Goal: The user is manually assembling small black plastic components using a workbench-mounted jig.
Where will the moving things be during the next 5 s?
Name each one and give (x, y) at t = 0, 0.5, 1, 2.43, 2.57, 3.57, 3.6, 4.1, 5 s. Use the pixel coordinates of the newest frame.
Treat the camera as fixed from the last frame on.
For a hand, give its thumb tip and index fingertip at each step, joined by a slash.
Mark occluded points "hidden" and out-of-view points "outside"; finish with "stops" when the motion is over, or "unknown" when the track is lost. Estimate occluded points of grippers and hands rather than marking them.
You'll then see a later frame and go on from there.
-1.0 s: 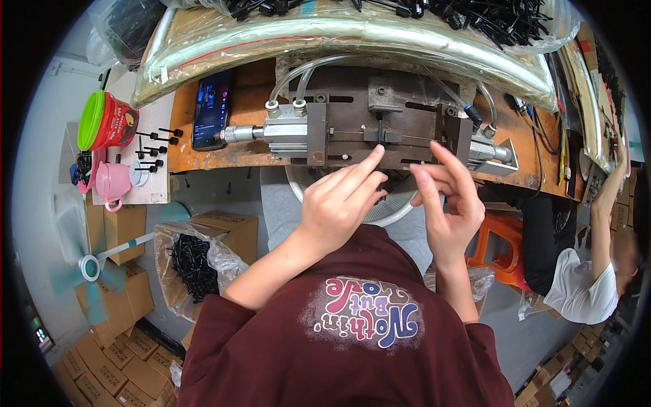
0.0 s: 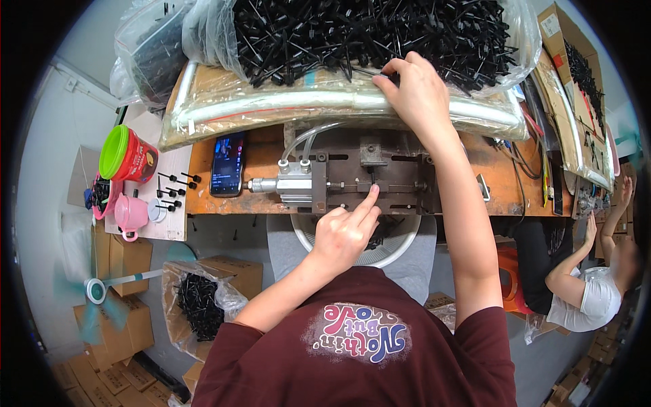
black plastic stem with cap: (378, 74) (383, 149) (375, 182) hidden hidden hidden hidden hidden hidden
black plastic stem with cap: hidden hidden hidden (399, 192) (392, 198) (377, 182) (378, 182) hidden hidden
black plastic stem with cap: hidden hidden hidden (411, 184) (403, 184) (427, 207) (426, 207) (394, 201) (375, 176)
left hand: (371, 225)/(373, 215) (379, 189)/(375, 167) (377, 232)/(373, 219) (388, 229)/(384, 211) (386, 231)/(381, 214) (369, 230)/(372, 217) (368, 231)/(372, 219) (386, 140)/(377, 119) (383, 44)/(384, 31)
right hand: (379, 78)/(390, 71) (377, 182)/(379, 172) (387, 67)/(401, 47) (395, 219)/(406, 202) (392, 219)/(401, 202) (409, 237)/(421, 214) (408, 239)/(421, 216) (388, 232)/(390, 220) (376, 224)/(378, 215)

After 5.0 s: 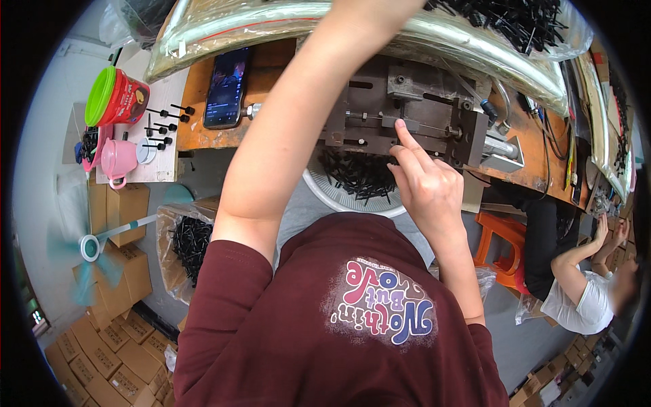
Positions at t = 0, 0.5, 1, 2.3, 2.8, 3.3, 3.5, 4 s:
black plastic stem with cap: hidden hidden (439, 153) (402, 113) (397, 137) hidden hidden hidden
black plastic stem with cap: hidden hidden (439, 72) (379, 134) (384, 125) (401, 112) (404, 113) hidden
small bunch of black plastic stems: hidden hidden hidden hidden hidden hidden (468, 18) (465, 129)
left hand: outside outside (444, 73)/(450, 63) (378, 183)/(382, 145) (382, 184)/(387, 160) (392, 167)/(397, 154) (393, 169)/(399, 154) (407, 177)/(415, 118)
right hand: (398, 169)/(401, 158) (392, 172)/(412, 153) (426, 182)/(443, 161) (398, 173)/(399, 163) (446, 30)/(458, 17) outside outside (455, 123)/(440, 103)

